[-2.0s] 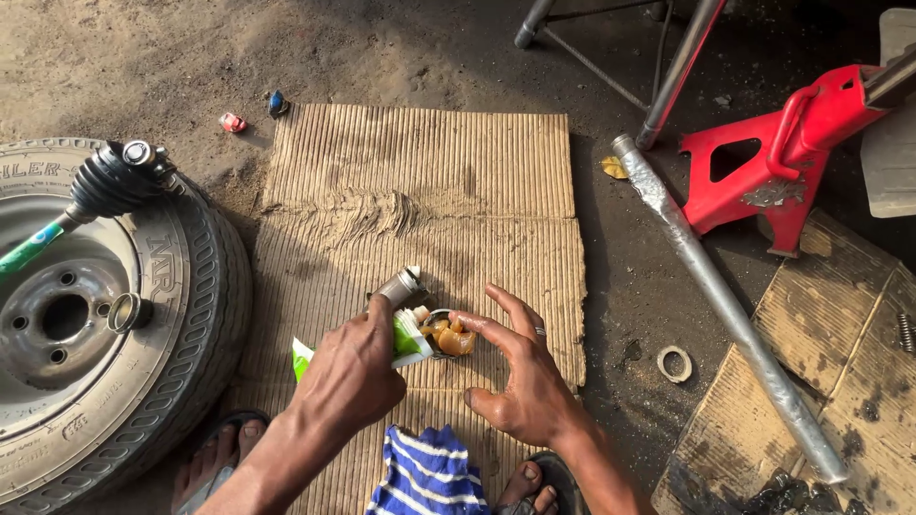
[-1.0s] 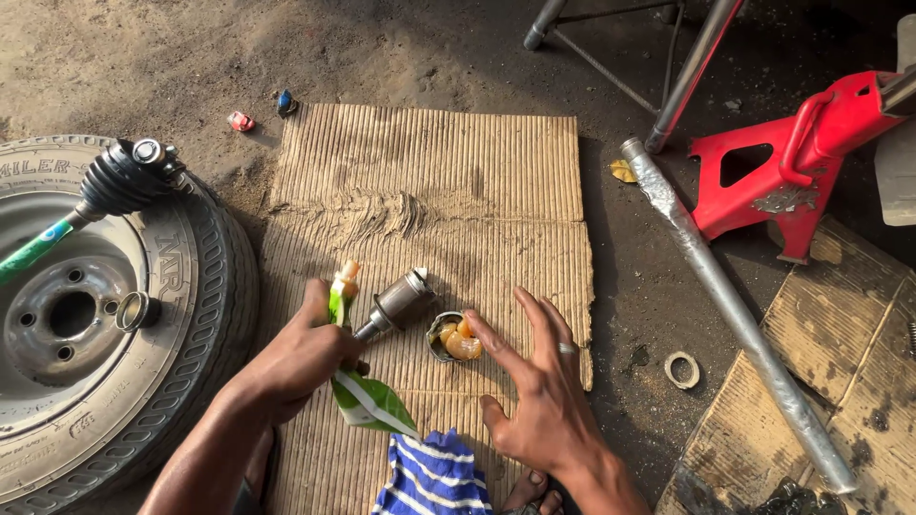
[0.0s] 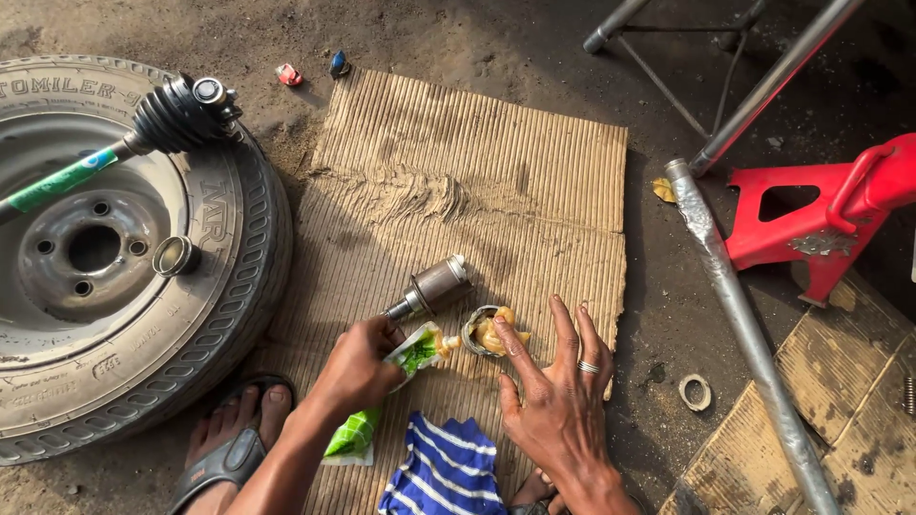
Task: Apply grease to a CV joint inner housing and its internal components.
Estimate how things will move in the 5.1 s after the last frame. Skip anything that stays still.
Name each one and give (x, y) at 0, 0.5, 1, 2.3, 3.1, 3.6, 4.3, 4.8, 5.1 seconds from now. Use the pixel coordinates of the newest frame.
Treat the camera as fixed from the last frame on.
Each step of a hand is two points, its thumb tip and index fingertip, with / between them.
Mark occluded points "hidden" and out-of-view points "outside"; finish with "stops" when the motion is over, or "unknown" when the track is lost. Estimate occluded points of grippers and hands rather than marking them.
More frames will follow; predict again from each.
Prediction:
grease-filled metal CV joint housing: (490, 332) (495, 336) (504, 333) (507, 334) (536, 356) (544, 350) (548, 347) (556, 348) (560, 343)
left hand: (395, 373)/(397, 349) (507, 370)/(474, 308) (511, 367)/(485, 312) (509, 366)/(487, 317) (531, 388)/(522, 331) (548, 389)/(525, 316) (557, 380)/(529, 323) (557, 381)/(536, 323) (566, 378)/(542, 330)
right hand: (504, 385)/(497, 330) (528, 383)/(488, 331) (539, 394)/(515, 329) (569, 364)/(519, 340) (577, 400)/(540, 325) (601, 359)/(549, 335) (624, 392)/(580, 331) (578, 425)/(566, 359) (605, 397)/(601, 323)

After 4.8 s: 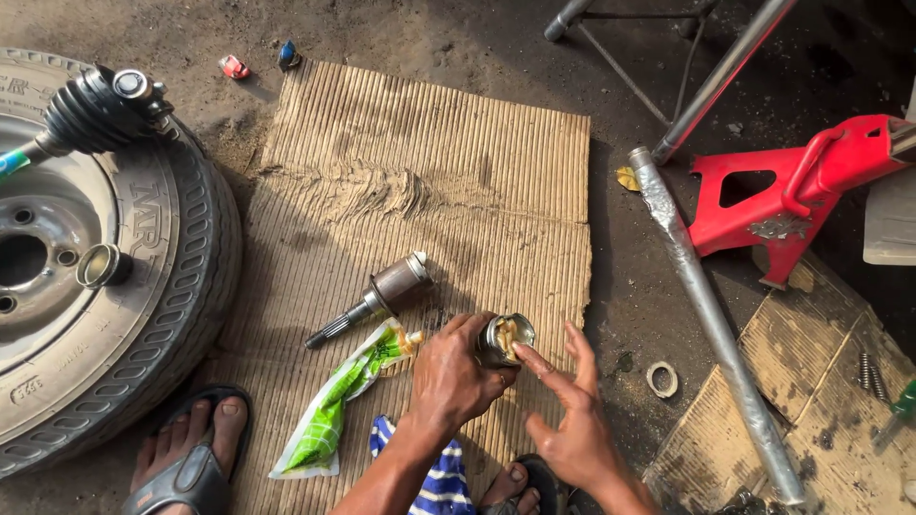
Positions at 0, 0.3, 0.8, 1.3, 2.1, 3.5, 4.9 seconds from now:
right hand: (534, 416)/(519, 350) (558, 386)/(552, 313) (535, 407)/(524, 338) (578, 376)/(527, 326) (544, 397)/(508, 344) (564, 377)/(520, 308) (570, 392)/(522, 348)

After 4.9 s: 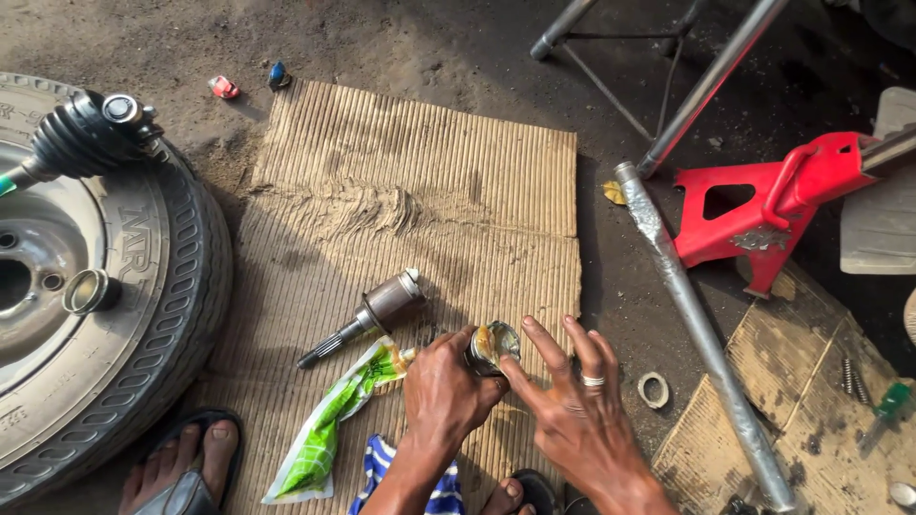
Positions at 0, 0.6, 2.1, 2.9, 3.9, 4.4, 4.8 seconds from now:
left hand: (501, 374)/(471, 328) (507, 376)/(480, 339) (502, 369)/(472, 323) (504, 365)/(472, 330) (508, 377)/(478, 326) (517, 375)/(488, 340) (503, 374)/(481, 336)
right hand: (555, 405)/(507, 362) (523, 387)/(479, 332) (545, 398)/(504, 335) (534, 405)/(493, 338) (572, 379)/(525, 315) (553, 385)/(510, 363) (568, 366)/(510, 343)

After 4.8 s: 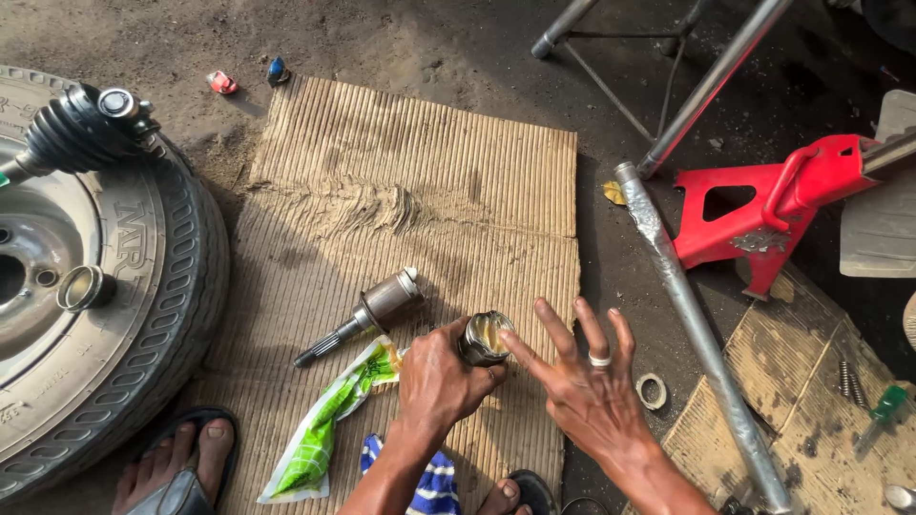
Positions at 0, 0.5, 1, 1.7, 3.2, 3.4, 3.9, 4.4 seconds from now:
grease-filled metal CV joint housing: (488, 339) (498, 376) (498, 390) (490, 389) (487, 365) (500, 374) (484, 375) (492, 362)
left hand: (500, 371)/(478, 332) (492, 400)/(487, 373) (484, 393)/(483, 381) (482, 395)/(488, 408) (465, 408)/(472, 384) (465, 421)/(478, 396) (472, 401)/(472, 388) (489, 402)/(464, 377)
right hand: (565, 363)/(507, 340) (582, 367)/(508, 341) (567, 383)/(505, 357) (546, 456)/(510, 377) (558, 460)/(522, 376) (546, 445)/(527, 342) (526, 477)/(496, 367) (565, 431)/(537, 380)

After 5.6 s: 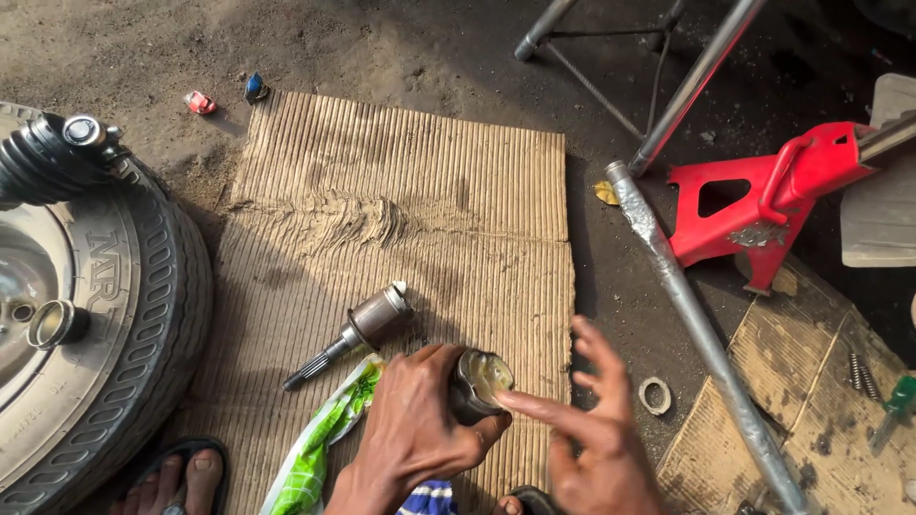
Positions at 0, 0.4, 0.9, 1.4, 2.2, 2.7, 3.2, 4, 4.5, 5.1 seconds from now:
green and white grease pouch: (318, 441) (318, 441) (318, 441) (372, 406) (379, 439) (407, 405) (415, 375) (404, 345) (416, 337) (407, 339)
grease-filled metal CV joint housing: (479, 383) (502, 356) (480, 388) stops
left hand: (494, 420)/(461, 372) (518, 393)/(481, 327) (491, 408)/(457, 331) (360, 425)/(344, 387) (437, 431)/(434, 417) (476, 419)/(441, 411) (475, 373)/(433, 345) (370, 334)/(377, 325) (419, 375)/(406, 333) (380, 368)/(383, 347)
right hand: (568, 432)/(508, 401) (562, 419)/(572, 378) (542, 426)/(563, 377) (533, 420)/(540, 385) (404, 472)/(488, 348) (420, 464)/(501, 385) (405, 453)/(498, 348) (468, 369)/(486, 321) (503, 369)/(522, 336) (439, 445)/(440, 337)

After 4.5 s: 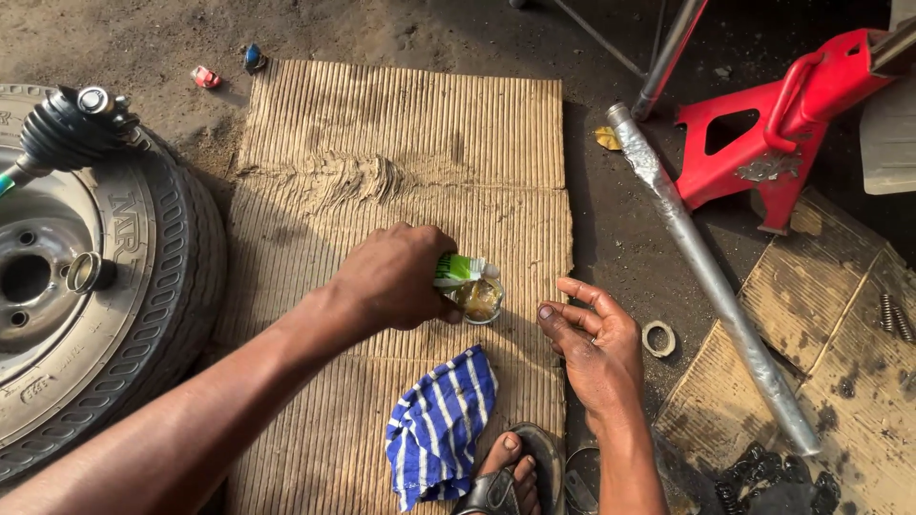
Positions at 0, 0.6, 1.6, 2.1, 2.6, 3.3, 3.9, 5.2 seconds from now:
green and white grease pouch: (449, 272) (436, 269) (436, 287) (430, 294) (419, 304) (418, 305) (355, 295) (358, 295)
left hand: (458, 318)/(445, 281) (420, 306)/(423, 289) (455, 314)/(448, 310) (440, 321)/(429, 314) (445, 314)/(409, 323) (435, 320)/(404, 310) (393, 312)/(373, 309) (378, 253)/(386, 226)
right hand: (539, 313)/(558, 285) (471, 364)/(473, 277) (470, 380)/(464, 277) (473, 378)/(455, 297) (488, 378)/(458, 303) (463, 384)/(452, 293) (456, 385)/(426, 310) (495, 366)/(547, 272)

